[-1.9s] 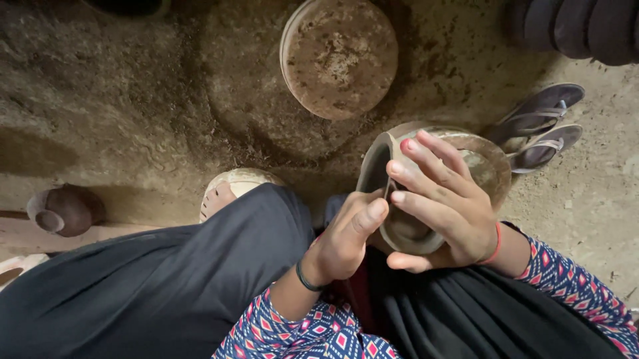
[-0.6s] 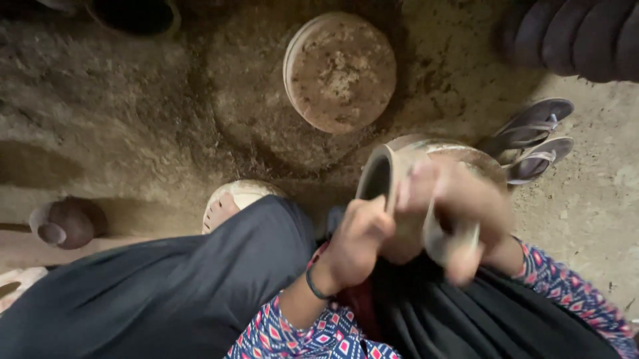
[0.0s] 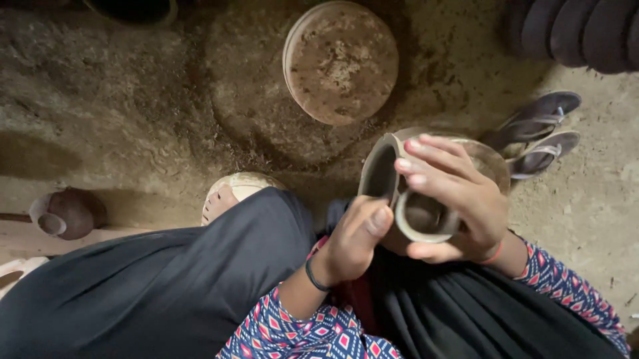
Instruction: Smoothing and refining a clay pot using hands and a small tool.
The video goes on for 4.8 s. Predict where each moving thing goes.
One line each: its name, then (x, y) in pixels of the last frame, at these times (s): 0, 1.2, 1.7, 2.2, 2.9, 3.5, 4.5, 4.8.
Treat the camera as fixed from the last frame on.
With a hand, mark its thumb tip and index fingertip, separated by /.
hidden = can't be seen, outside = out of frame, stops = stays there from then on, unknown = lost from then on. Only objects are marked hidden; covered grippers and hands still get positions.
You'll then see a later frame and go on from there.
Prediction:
smooth tan clay pot: (399, 184) (418, 208) (381, 175) (416, 207) (408, 207) (386, 174) (399, 189) (397, 185)
small metal ring tool: (426, 214) (426, 140) (388, 209) (416, 143) (421, 150) (389, 248) (413, 221) (410, 213)
left hand: (391, 211)/(402, 219) (420, 260)/(399, 246) (362, 184)/(394, 177) (379, 246)/(398, 232) (358, 232)/(411, 217) (340, 159)/(399, 151) (383, 188)/(416, 198) (384, 186)/(414, 180)
right hand: (418, 253)/(419, 168) (438, 143)/(419, 126) (387, 206)/(394, 157) (413, 141)/(396, 148) (416, 160)/(404, 134) (384, 237)/(383, 204) (388, 256)/(398, 178) (385, 233)/(395, 171)

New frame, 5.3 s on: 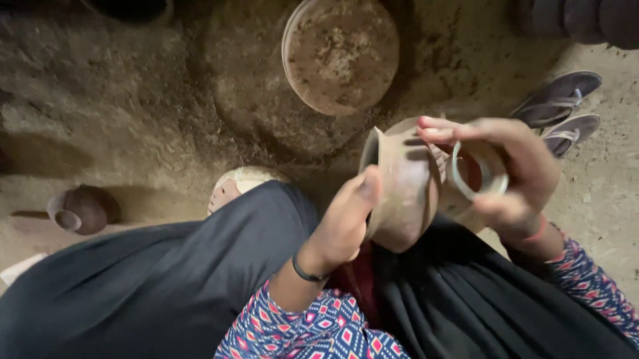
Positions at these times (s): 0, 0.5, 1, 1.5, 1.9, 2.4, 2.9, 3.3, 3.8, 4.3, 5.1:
smooth tan clay pot: (401, 187) (374, 169) (417, 198) (356, 155) (277, 150) (296, 104) (336, 44) (356, 53) (349, 66) (367, 34) (351, 83)
small metal ring tool: (477, 171) (394, 209) (429, 138) (422, 115) (431, 75) (440, 32) outside (403, 26) (415, 14) (426, 1) outside
left hand: (371, 177)/(394, 182) (345, 167)/(382, 148) (434, 252)/(423, 228) (346, 141)/(355, 134) (248, 143)/(256, 128) (311, 113)/(293, 95) (366, 83)/(359, 76) (390, 77)/(382, 38) (390, 99)/(389, 72) (395, 65)/(389, 22) (370, 111)/(380, 95)
right hand: (472, 200)/(453, 128) (374, 241)/(387, 178) (458, 127)/(423, 117) (415, 146)/(411, 100) (342, 147)/(324, 118) (357, 49)/outside (426, 9)/outside (422, 21)/(397, 4) outside/(333, 0) outside outside

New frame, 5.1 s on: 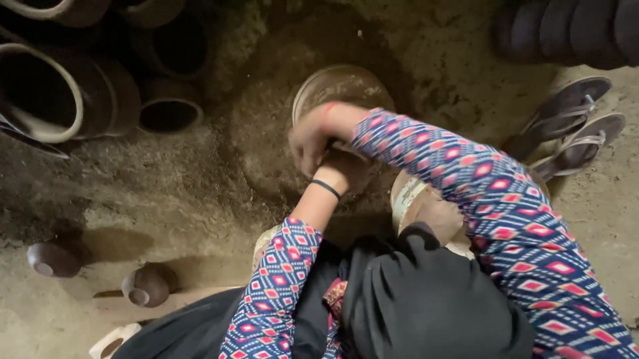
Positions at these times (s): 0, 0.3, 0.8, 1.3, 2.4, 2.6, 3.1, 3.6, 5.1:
smooth tan clay pot: (342, 145) (350, 116) (349, 125) (350, 113) (339, 109) (340, 108) (344, 109) (346, 112) (338, 121)
small metal ring tool: (393, 73) (395, 71) (371, 77) (347, 83) (333, 63) (339, 65) (338, 67) (308, 50) (322, 101)
left hand: (364, 166)/(372, 149) (383, 136)/(371, 100) (373, 156)/(373, 145) (365, 152)/(366, 146) (313, 94)/(303, 76) (308, 97)/(304, 75) (310, 101)/(311, 78) (315, 97)/(314, 77) (313, 93)/(309, 77)
right hand: (320, 87)/(302, 86) (411, 60)/(382, 51) (312, 132)/(302, 125) (347, 116)/(325, 94) (334, 71)/(327, 51) (350, 58)/(332, 52) (344, 65)/(327, 61) (302, 66)/(287, 48) (320, 108)/(308, 73)

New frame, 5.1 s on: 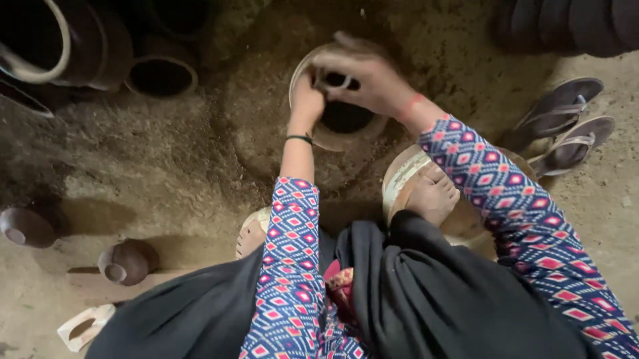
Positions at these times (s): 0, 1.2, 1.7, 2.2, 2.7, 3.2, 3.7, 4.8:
smooth tan clay pot: (344, 108) (338, 80) (355, 90) (357, 82) (343, 80) (332, 65) (387, 91) (452, 153)
small metal ring tool: (335, 80) (403, 111) hidden hidden hidden hidden (468, 64) (549, 114)
left hand: (321, 78)/(317, 61) (363, 96)/(352, 76) (372, 113)/(373, 108) (379, 108)/(376, 109) (337, 52)/(322, 15) (305, 59)/(283, 46) (372, 64)/(367, 88) (312, 106)/(363, 154)
right hand: (332, 88)/(323, 49) (404, 114)/(401, 96) (338, 69)/(328, 58) (386, 75)/(388, 41) (353, 41)/(351, 23) (359, 126)/(361, 114) (452, 86)/(467, 39) (545, 151)/(543, 85)

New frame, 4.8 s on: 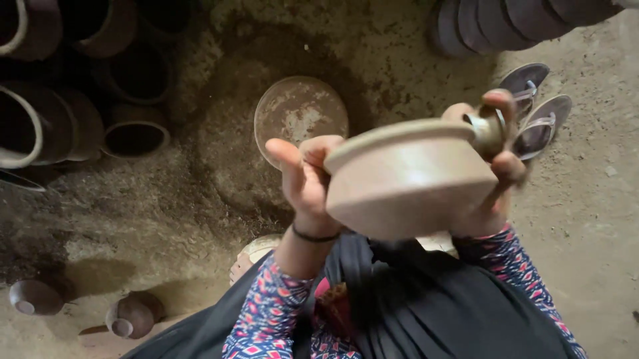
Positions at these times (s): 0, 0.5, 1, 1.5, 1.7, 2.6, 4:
smooth tan clay pot: (409, 179) (398, 160) (414, 203) (256, 84) (163, 106) (73, 220) hidden
small metal ring tool: (485, 134) (412, 189) (494, 146) (364, 206) (362, 196) hidden hidden
left hand: (275, 158)/(332, 190) (368, 173)/(380, 175) (257, 165)/(335, 189) (185, 107)/(215, 73) (104, 137)/(118, 107) (44, 209)/(40, 199) (171, 335)/(173, 343)
right hand: (488, 167)/(476, 108) (392, 191)/(399, 151) (467, 199)/(456, 147) (367, 217)/(352, 199) (367, 203)/(352, 189) (407, 169)/(399, 164) (300, 107)/(297, 99)

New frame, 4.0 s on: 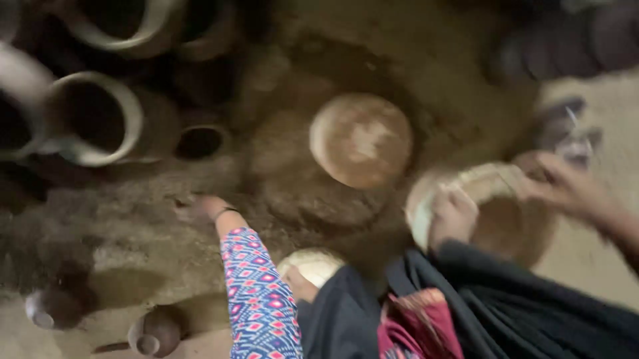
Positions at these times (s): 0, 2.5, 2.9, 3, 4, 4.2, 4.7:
small metal ring tool: hidden hidden outside outside (586, 327) outside outside
cracked pinkish clay pot: hidden (558, 355) (563, 332) (539, 326) outside (501, 344) outside
left hand: (189, 191)/(182, 196) (565, 349)/(558, 330) (516, 270)/(555, 288) (500, 276)/(534, 284) outside/(525, 324) (451, 319)/(490, 301) outside
right hand: (518, 188)/(515, 175) outside outside outside (576, 357)/(575, 296) outside outside

